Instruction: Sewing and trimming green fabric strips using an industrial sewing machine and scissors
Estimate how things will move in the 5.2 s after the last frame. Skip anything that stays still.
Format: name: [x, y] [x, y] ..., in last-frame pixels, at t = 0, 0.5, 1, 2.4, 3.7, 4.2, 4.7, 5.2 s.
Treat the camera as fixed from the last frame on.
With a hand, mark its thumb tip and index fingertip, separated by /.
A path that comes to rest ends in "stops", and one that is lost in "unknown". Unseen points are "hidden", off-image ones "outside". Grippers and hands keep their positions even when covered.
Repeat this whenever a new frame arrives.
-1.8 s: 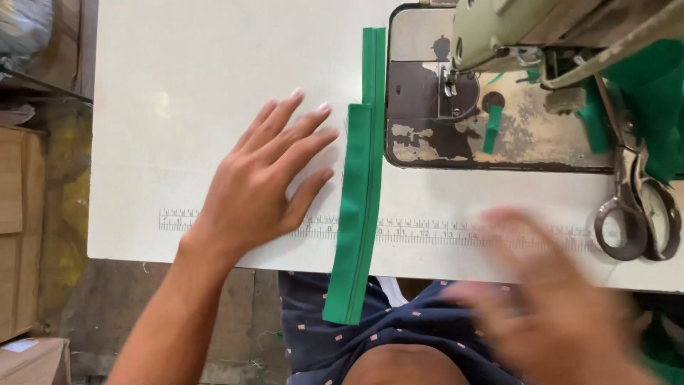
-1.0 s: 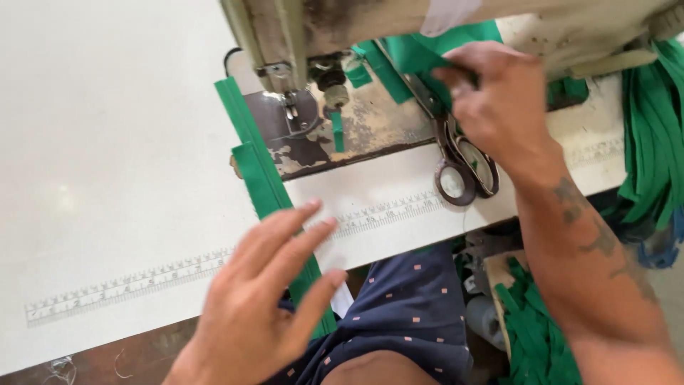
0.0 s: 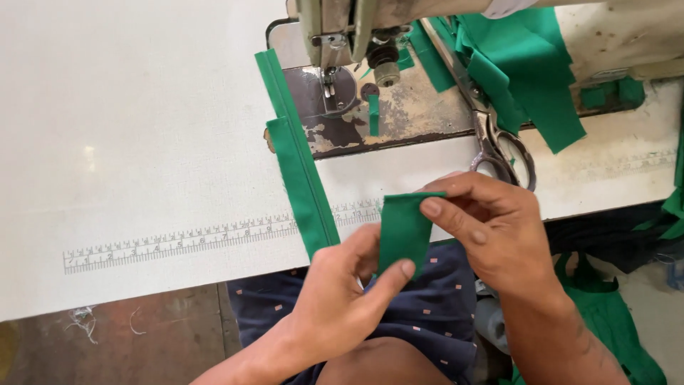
green fabric strip: [404, 235] [398, 228] [402, 244] [398, 261] [324, 225] [345, 250] [342, 247] [339, 247]
left hand: [405, 257]/[406, 228] [394, 229]/[395, 217] [410, 254]/[391, 200] [385, 243]/[394, 230] [275, 110]/[272, 121] [315, 152]/[306, 158] stops
right hand: [426, 207]/[424, 200] [425, 235]/[448, 209] [424, 222]/[414, 213] [406, 258]/[406, 200] [342, 295]/[337, 294] [360, 312]/[350, 309] [356, 311]/[347, 317] [351, 314]/[343, 314]

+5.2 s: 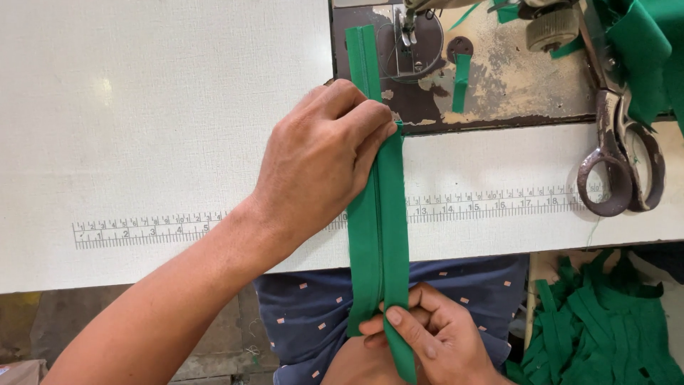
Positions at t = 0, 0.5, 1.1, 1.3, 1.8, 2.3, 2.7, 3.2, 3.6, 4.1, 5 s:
green zipper with fabric edging: [366, 197] [366, 197] [394, 145] [395, 145] [394, 146] [405, 173] [407, 159] [406, 160] [405, 162] [407, 161] [409, 145]
green fabric strip: [395, 244] [395, 238] [420, 181] [420, 174] [416, 174] [428, 165] [431, 148] [431, 147] stops
left hand: [392, 123]/[379, 130] [398, 185]/[376, 137] [415, 164]/[391, 76] [414, 171]/[389, 99] [411, 170]/[390, 109] [416, 152]/[408, 98] [421, 140]/[412, 81] [420, 140]/[414, 80] stops
right hand: [395, 313]/[383, 309] [393, 314]/[389, 308] [404, 189]/[400, 103] [404, 185]/[400, 100] [404, 183]/[399, 96] [415, 166]/[412, 81] [422, 159]/[416, 64] [422, 157]/[415, 66] [422, 158]/[415, 87] [422, 161]/[415, 69] [420, 159]/[414, 68]

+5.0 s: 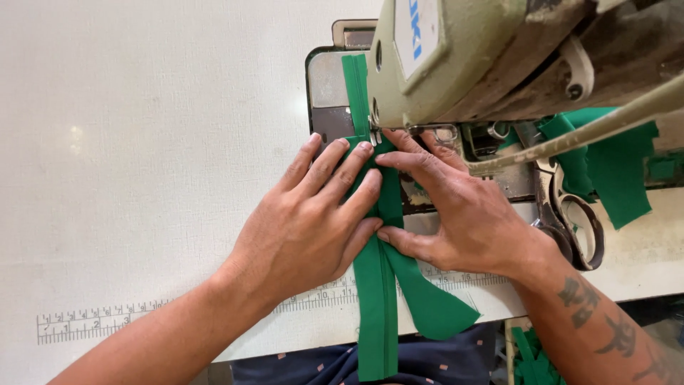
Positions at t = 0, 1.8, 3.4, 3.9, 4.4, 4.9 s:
green zipper with fabric edging: [375, 230] [367, 249] [375, 249] [373, 256] [367, 221] [365, 217]
green fabric strip: [392, 222] [404, 243] [404, 243] [404, 243] [401, 245] [392, 256]
left hand: [381, 222]/[375, 173] [372, 228]/[370, 191] [378, 223]/[379, 180] [377, 227]/[379, 177] [386, 321]/[374, 260] [394, 305]/[391, 254]
right hand: [387, 236]/[377, 160] [459, 132]/[395, 137] [439, 123]/[419, 119] [510, 121]/[514, 98] [417, 365]/[439, 360] [393, 368]/[412, 374]

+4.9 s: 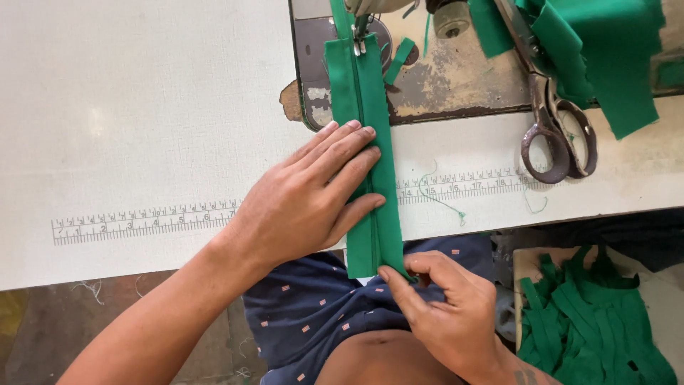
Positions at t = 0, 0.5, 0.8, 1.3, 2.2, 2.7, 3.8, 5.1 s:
green zipper with fabric edging: [352, 112] [351, 108] [348, 108] [346, 89] [338, 48] [338, 52] [338, 54] [332, 16]
green fabric strip: [385, 166] [386, 158] [382, 166] [382, 154] [377, 87] [377, 98] [374, 85] [370, 64]
left hand: [383, 201]/[379, 151] [384, 198]/[380, 155] [364, 191]/[372, 149] [362, 186]/[354, 131] [354, 142]/[363, 97] [363, 174]/[371, 137] [357, 187]/[362, 147] [353, 147]/[360, 111]
right hand: [387, 271]/[404, 274] [410, 207]/[426, 177] [372, 207]/[365, 133] [370, 192]/[361, 136] [364, 237]/[402, 188] [375, 204]/[400, 219] [374, 189]/[366, 150] [381, 166]/[409, 110]

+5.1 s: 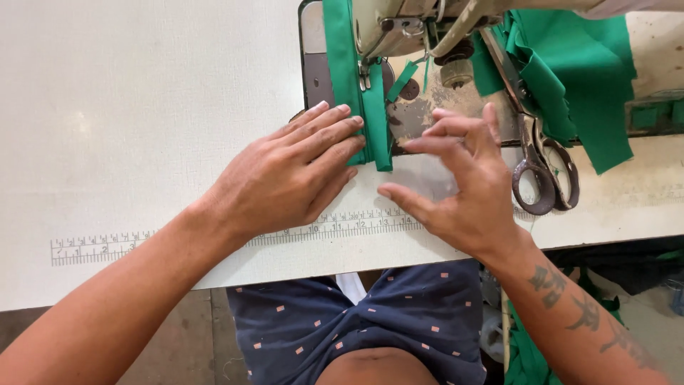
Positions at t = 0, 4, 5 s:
green zipper with fabric edging: [342, 53] outside [179, 249]
green fabric strip: [374, 96] outside [203, 255]
large metal scissors: [530, 130] [530, 130] [387, 270]
left hand: [357, 174]/[364, 140] outside [342, 250]/[256, 183]
right hand: [382, 192]/[410, 141] [608, 178]/[625, 128] [432, 350]/[418, 281]

